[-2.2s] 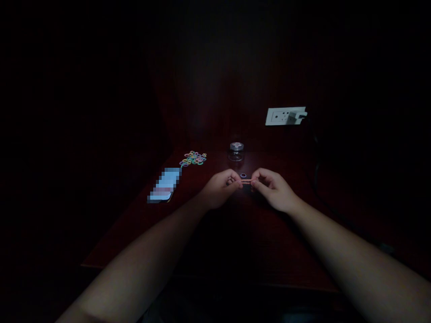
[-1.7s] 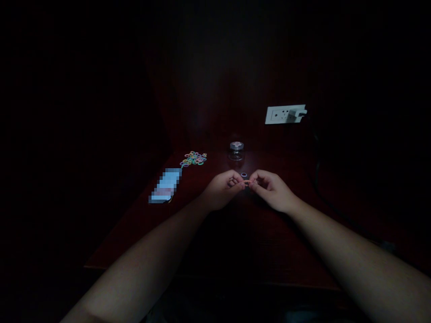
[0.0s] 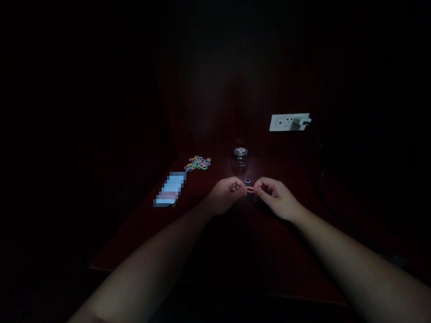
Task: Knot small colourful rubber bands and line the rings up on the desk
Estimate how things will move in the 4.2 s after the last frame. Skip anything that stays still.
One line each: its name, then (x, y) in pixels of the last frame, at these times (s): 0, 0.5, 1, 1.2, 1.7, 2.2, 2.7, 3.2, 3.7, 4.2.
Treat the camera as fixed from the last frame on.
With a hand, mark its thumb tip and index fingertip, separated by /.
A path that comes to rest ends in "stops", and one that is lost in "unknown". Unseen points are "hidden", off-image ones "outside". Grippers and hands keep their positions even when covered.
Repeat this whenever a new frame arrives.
left hand: (247, 189)/(247, 192) (249, 191)/(247, 192) (246, 189)/(245, 193) (246, 190)/(245, 195) (248, 190)/(248, 193) (250, 191)/(250, 191) (250, 193)/(247, 190) (250, 192)/(249, 193) (252, 197)/(253, 193) (255, 199)/(252, 194)

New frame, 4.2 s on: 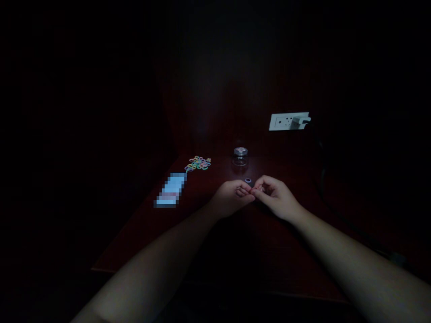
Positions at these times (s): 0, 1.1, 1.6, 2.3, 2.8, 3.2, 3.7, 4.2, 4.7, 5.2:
left hand: (256, 199)/(253, 194) (249, 189)/(250, 188) (250, 191)/(249, 188) (251, 190)/(251, 189) (251, 191)/(251, 190) (249, 189)/(250, 191) (248, 188)/(249, 191) (250, 194)/(252, 192) (248, 192)/(249, 188) (252, 193)/(248, 187)

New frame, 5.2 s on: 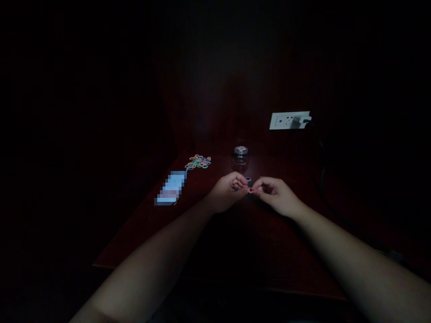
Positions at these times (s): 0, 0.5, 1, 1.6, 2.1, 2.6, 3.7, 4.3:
small orange rubber band: (251, 190) (253, 192) (252, 192) (252, 190) (252, 189) (251, 190) (247, 189) (239, 179)
left hand: (252, 191)/(248, 185) (255, 193)/(247, 188) (253, 192)/(247, 188) (252, 191)/(247, 187) (252, 193)/(249, 186) (251, 193)/(249, 186) (249, 191)/(246, 187) (240, 181)/(242, 176)
right hand: (252, 192)/(253, 193) (256, 192)/(255, 195) (255, 190)/(255, 195) (256, 189)/(256, 194) (255, 189)/(255, 193) (255, 190)/(254, 193) (256, 186)/(255, 188) (250, 190)/(248, 179)

